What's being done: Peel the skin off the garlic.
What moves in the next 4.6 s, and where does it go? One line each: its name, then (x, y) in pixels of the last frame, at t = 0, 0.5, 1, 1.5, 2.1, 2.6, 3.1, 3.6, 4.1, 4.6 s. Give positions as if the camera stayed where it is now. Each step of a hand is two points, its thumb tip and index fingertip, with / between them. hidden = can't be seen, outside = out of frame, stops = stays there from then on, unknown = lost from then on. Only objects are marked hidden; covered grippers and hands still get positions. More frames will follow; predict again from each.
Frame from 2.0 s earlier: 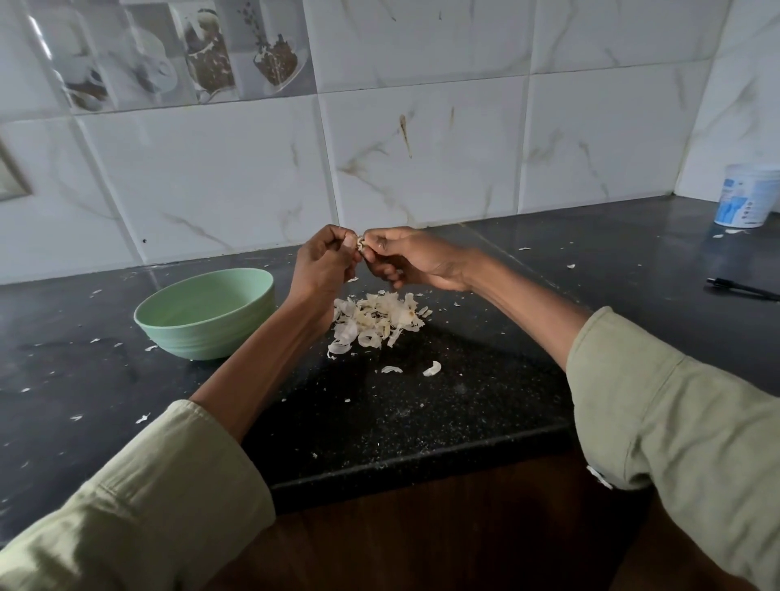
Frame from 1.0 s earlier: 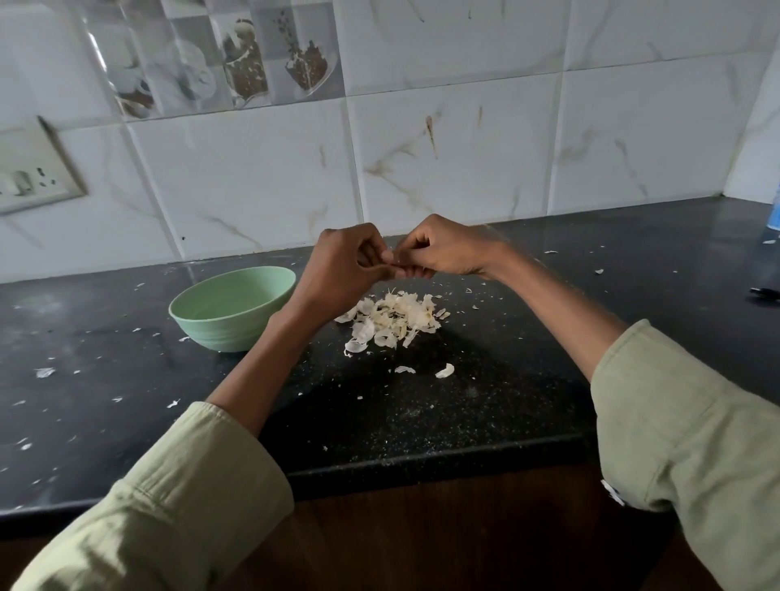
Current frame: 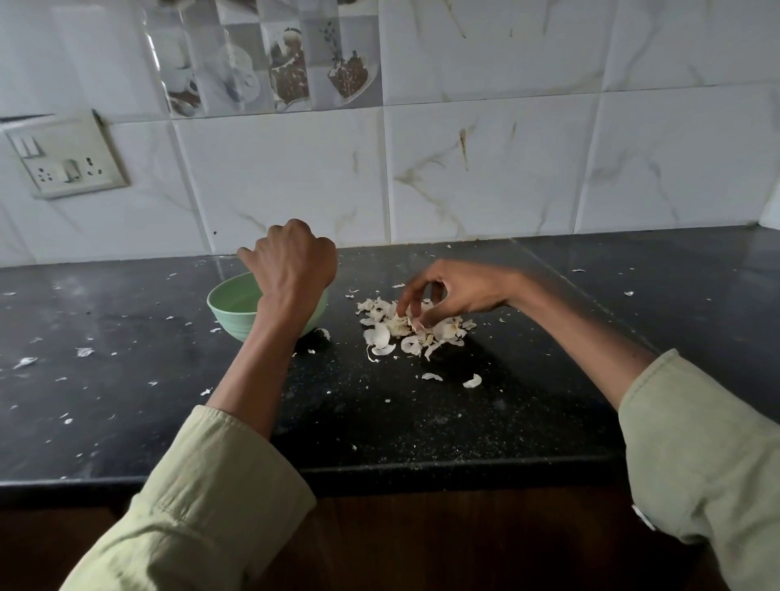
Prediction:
garlic clove with long tip: hidden hidden hidden hidden hidden hidden hidden hidden (434, 286) (492, 316)
left hand: (301, 257)/(305, 261) (292, 254)/(299, 254) (378, 262)/(400, 270) (397, 283)/(399, 298) (423, 313)/(418, 298) (390, 312)/(408, 300) (372, 292)/(395, 305) (381, 265)/(390, 294) (398, 290)/(403, 300) (441, 319)/(438, 296)
right hand: (417, 323)/(402, 310) (408, 295)/(402, 295) (396, 326)/(394, 321) (422, 326)/(416, 315) (407, 297)/(413, 284) (417, 316)/(420, 304) (430, 306)/(428, 296) (406, 319)/(407, 314) (434, 282)/(432, 274) (487, 306)/(485, 312)

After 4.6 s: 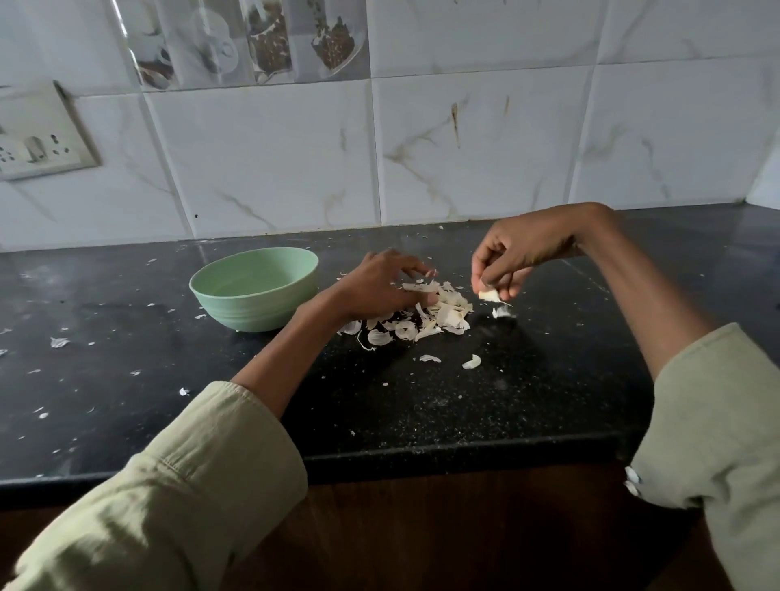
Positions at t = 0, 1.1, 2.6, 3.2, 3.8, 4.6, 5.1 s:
garlic clove with long tip: (490, 295) (504, 311) stops
curved garlic clove: hidden hidden (419, 269) (455, 279) (526, 332) stops
pile of garlic skins: (414, 314) (416, 316) (414, 311) (414, 311) (414, 311) (409, 315) (391, 319)
left hand: (437, 300)/(433, 276) (428, 284)/(410, 291) (415, 276)/(412, 265) (392, 272)/(404, 272) (400, 243)/(413, 270) (393, 241)/(409, 270) (378, 276)/(401, 283)
right hand: (484, 286)/(482, 292) (437, 287)/(438, 282) (421, 287)/(428, 279) (457, 280)/(446, 279) (501, 311)/(490, 313) (429, 297)/(406, 274) (419, 312)/(396, 287)

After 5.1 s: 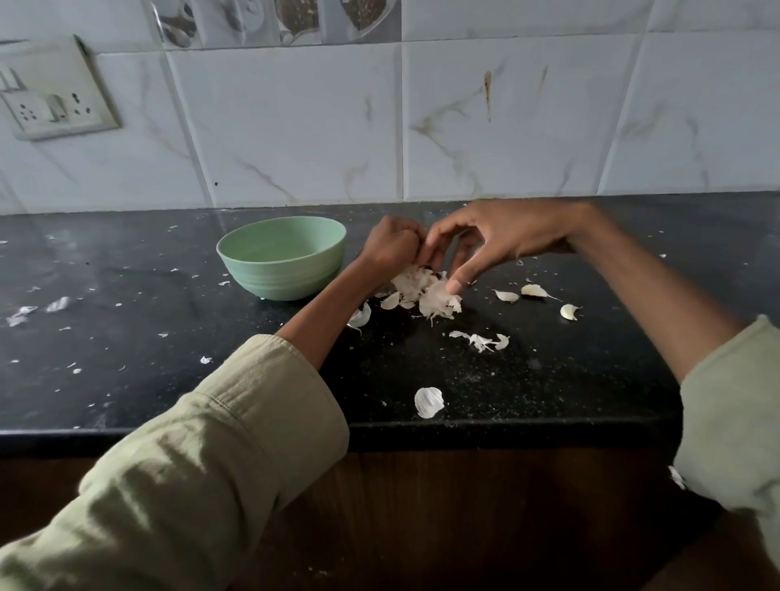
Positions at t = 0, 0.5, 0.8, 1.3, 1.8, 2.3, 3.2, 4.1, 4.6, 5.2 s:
small garlic clove: (506, 296) (506, 296) (506, 296) (506, 296) (506, 296) (506, 296) (506, 296) (449, 234) (452, 203) (444, 216)
round piece of garlic skin: (429, 401) (429, 401) (429, 401) (430, 378) hidden hidden hidden hidden hidden hidden
left hand: (403, 250)/(427, 258) (404, 251)/(431, 256) (407, 251)/(432, 254) (417, 245)/(438, 258) (413, 240)/(434, 261) (400, 205)/(418, 251) (422, 212)/(437, 253) (408, 209)/(425, 237) (415, 228)/(422, 241) (418, 238)/(423, 247)
right hand: (450, 287)/(425, 261) (437, 278)/(433, 273) (444, 262)/(442, 243) (421, 397)/(414, 382) (495, 326)/(483, 297) (397, 298)/(396, 287) (513, 277)/(501, 267) (452, 241)/(450, 233) (455, 211)/(457, 210) (462, 265)/(462, 261)

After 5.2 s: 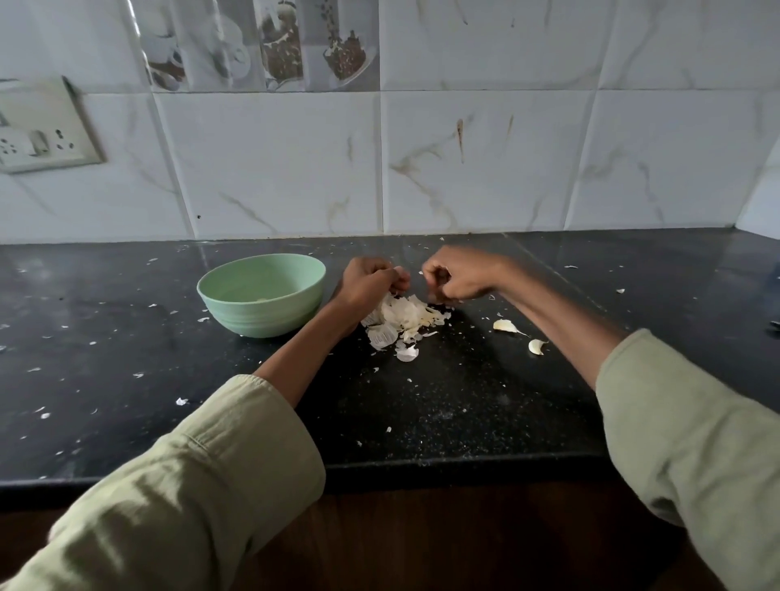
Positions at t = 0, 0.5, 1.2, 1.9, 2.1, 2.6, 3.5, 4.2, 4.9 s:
small garlic clove: (420, 254) (413, 263) (408, 263) (404, 261) (404, 261) (408, 259) (408, 258) (409, 260) (401, 253)
left hand: (396, 274)/(401, 283) (407, 276)/(403, 275) (397, 266)/(401, 268) (394, 265)/(397, 267) (391, 263)/(397, 266) (401, 264)/(399, 266) (387, 262)/(396, 269) (397, 249)/(403, 270) (396, 254)/(397, 264)
right hand: (438, 300)/(438, 297) (417, 266)/(419, 259) (405, 271)/(415, 263) (408, 268)/(413, 258) (406, 268)/(410, 258) (411, 263)/(417, 258) (417, 253)/(415, 251) (416, 256)/(415, 251) (405, 255)/(402, 262)

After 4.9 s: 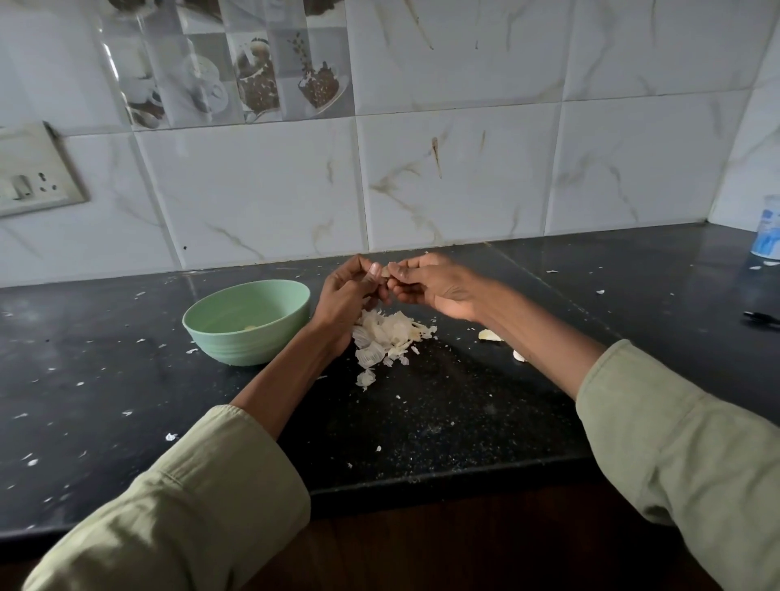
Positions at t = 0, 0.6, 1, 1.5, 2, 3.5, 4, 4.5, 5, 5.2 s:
garlic clove with long tip: (489, 335) (489, 335) (489, 335) (489, 335) (489, 335) (489, 335) (489, 335) (489, 334) (433, 294) (438, 309)
small garlic clove: (384, 272) (397, 260) (407, 260) (415, 285) (413, 286) (282, 273) hidden hidden hidden hidden
left hand: (378, 272)/(380, 282) (382, 271)/(391, 288) (411, 296)/(402, 300) (397, 297)/(408, 299) (406, 297)/(397, 300) unknown
right hand: (387, 273)/(385, 280) (403, 262)/(401, 260) (414, 264)/(405, 262) (415, 278)/(416, 289) (410, 279)/(407, 285) (292, 266)/(289, 262) (433, 286)/(437, 283) (488, 337)/(482, 331) (432, 298)/(429, 293) (434, 307)/(428, 300)

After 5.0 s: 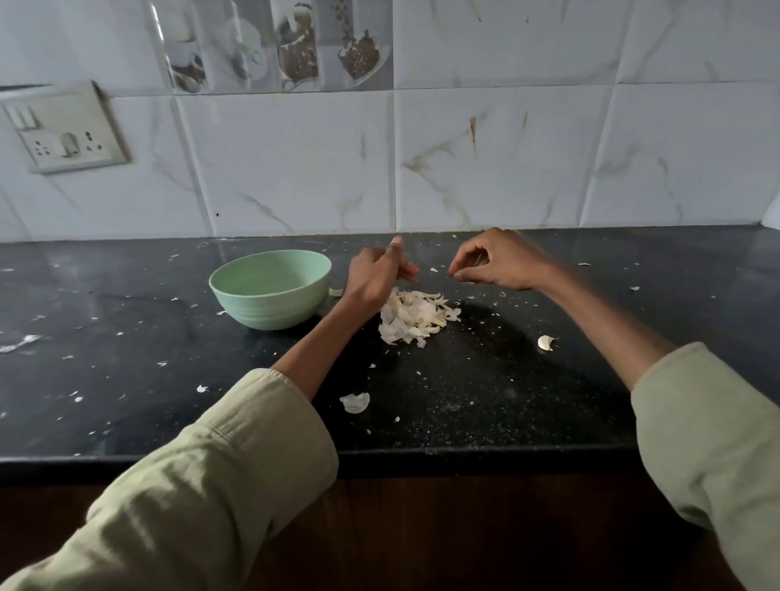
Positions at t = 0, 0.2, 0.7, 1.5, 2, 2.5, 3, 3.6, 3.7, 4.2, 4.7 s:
garlic clove with long tip: (459, 277) (463, 292) (465, 293) (461, 281) (446, 279) (444, 275) (448, 278) hidden hidden hidden (426, 259)
pile of garlic skins: (414, 316) (414, 316) (414, 316) (425, 293) (414, 300) (414, 309) stops
left hand: (397, 239)/(415, 276) (377, 236)/(382, 283) (415, 330)/(384, 296) (450, 302)/(414, 274) (411, 250)/(394, 270) (402, 235)/(411, 267) (399, 233)/(420, 269) (397, 236)/(416, 270) (399, 242)/(415, 269) (409, 260)/(416, 275) (426, 266)/(420, 275)
right hand: (458, 281)/(455, 275) (459, 290)/(454, 282) (460, 291)/(456, 285) (456, 274)/(455, 275) (444, 271)/(448, 275) (439, 268)/(441, 269) (452, 282)/(449, 274) (450, 232)/(454, 234) (454, 259)/(450, 261) (457, 247)/(452, 244) (436, 251)/(434, 254)

